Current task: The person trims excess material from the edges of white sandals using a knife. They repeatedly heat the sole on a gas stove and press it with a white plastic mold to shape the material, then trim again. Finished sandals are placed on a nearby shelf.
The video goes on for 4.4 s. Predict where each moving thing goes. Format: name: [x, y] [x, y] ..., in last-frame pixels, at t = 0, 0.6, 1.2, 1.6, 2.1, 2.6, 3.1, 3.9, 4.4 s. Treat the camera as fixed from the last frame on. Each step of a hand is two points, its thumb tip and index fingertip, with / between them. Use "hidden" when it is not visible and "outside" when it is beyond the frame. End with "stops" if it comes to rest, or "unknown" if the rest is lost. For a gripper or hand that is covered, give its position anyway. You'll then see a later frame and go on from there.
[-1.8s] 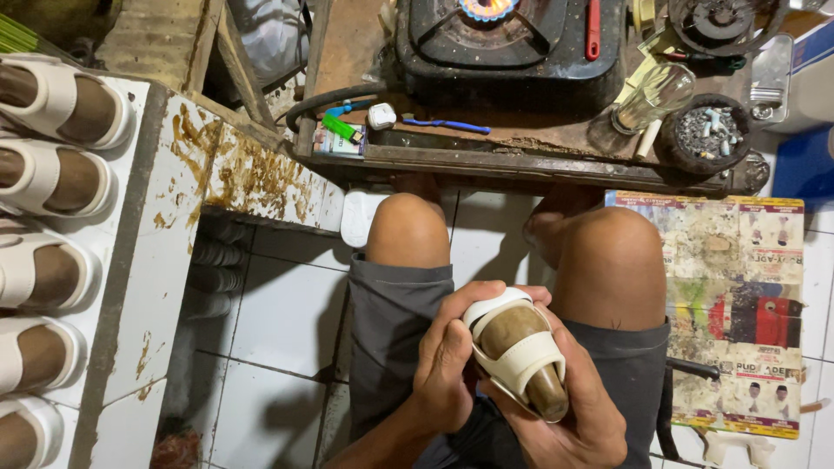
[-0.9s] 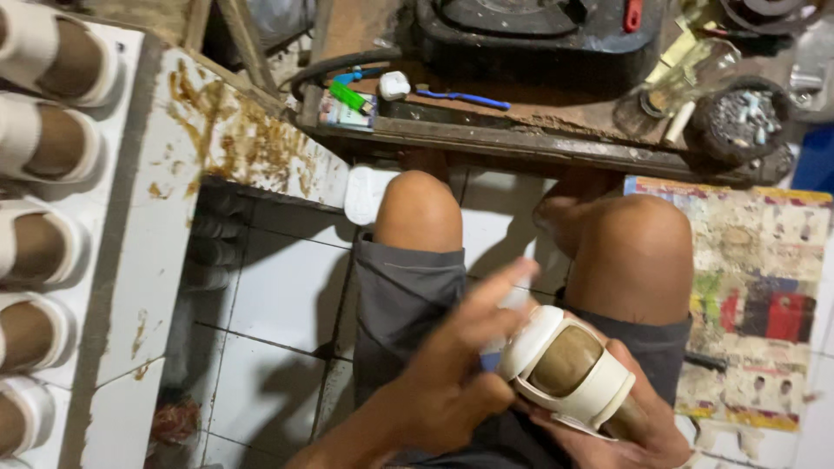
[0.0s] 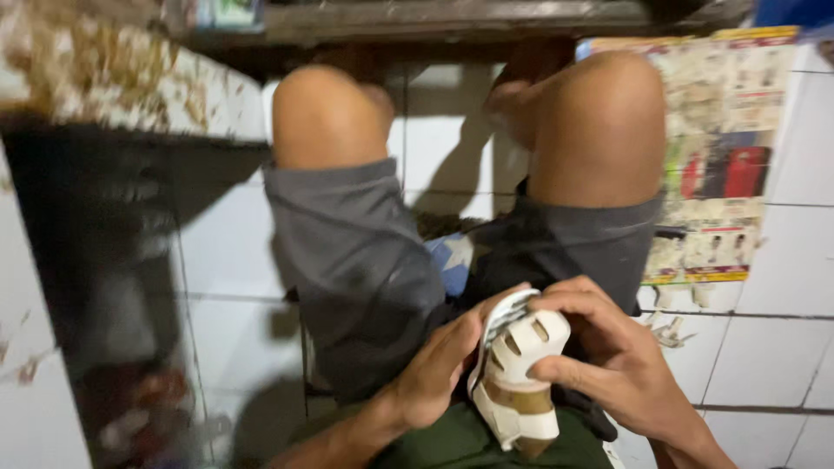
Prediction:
white sandal on a wooden last: [519, 369] [501, 370] [500, 380] [471, 309] [535, 114] [529, 105] [520, 179] [478, 277] [485, 282]
left hand: [479, 328]/[525, 299] [454, 325]/[492, 316] [494, 397]/[493, 332] [469, 289]/[463, 222] [537, 168]/[520, 32] [557, 139]/[552, 48] [546, 235]/[552, 157] [459, 268]/[481, 203] [477, 288]/[483, 216]
right hand: [545, 377]/[540, 318] [509, 372]/[523, 312] [501, 386]/[545, 301] [504, 405]/[455, 331] [514, 217]/[582, 134] [565, 142]/[585, 97] [602, 237]/[507, 253] [529, 264]/[528, 215] [537, 276]/[535, 235]

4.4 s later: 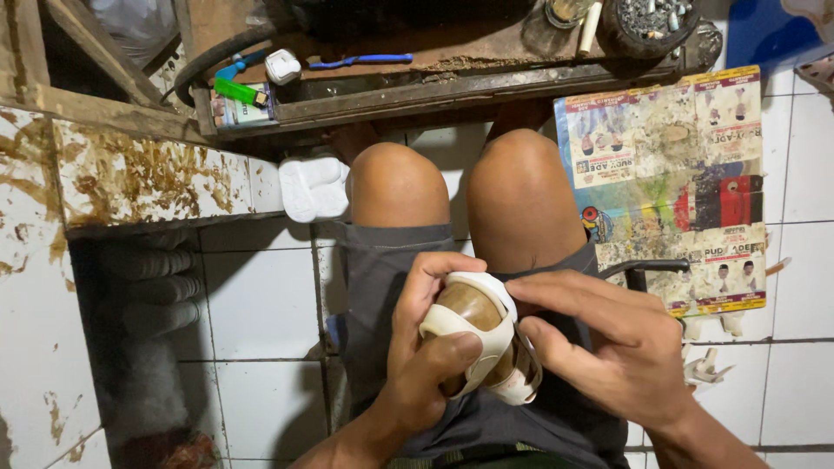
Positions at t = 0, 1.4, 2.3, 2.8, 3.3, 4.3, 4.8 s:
white sandal on a wooden last: [480, 336] [489, 311] [487, 303] [490, 300] [502, 317] [521, 332] [489, 322]
black metal cobbler's hammer: [636, 271] [638, 268] [652, 335] [654, 359] [720, 339] [624, 222] [648, 250]
left hand: [469, 344]/[474, 273] [470, 294]/[493, 249] [464, 277]/[489, 235] [447, 253]/[474, 222] [411, 267]/[464, 256] [536, 364]/[518, 309] [489, 297]/[510, 282]
right hand: [528, 326]/[521, 288] [565, 278]/[533, 262] [588, 355]/[552, 332] [612, 372]/[563, 350] [680, 354]/[619, 322] [589, 282]/[546, 285] [588, 293]/[549, 278]

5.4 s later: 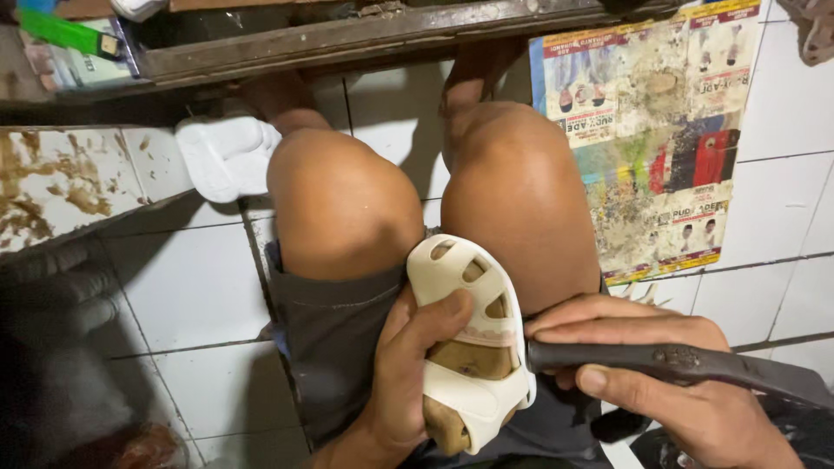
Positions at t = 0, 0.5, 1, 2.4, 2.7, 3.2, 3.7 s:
white sandal on a wooden last: [472, 341] [469, 333] [470, 325] [468, 330] [465, 322] [466, 329] [474, 337]
black metal cobbler's hammer: [675, 362] [667, 360] [684, 401] [666, 367] [668, 389] [665, 342] [685, 309]
left hand: [462, 299]/[486, 280] [445, 283]/[494, 286] [455, 270]/[489, 271] [484, 304]/[487, 272] [470, 290]/[481, 264] [470, 303]/[484, 271] [484, 318]/[483, 276]
right hand: [582, 379]/[543, 345] [607, 372]/[554, 344] [585, 388]/[555, 350] [586, 380]/[550, 344] [575, 385]/[544, 344] [589, 353]/[548, 314] [607, 341]/[555, 310]

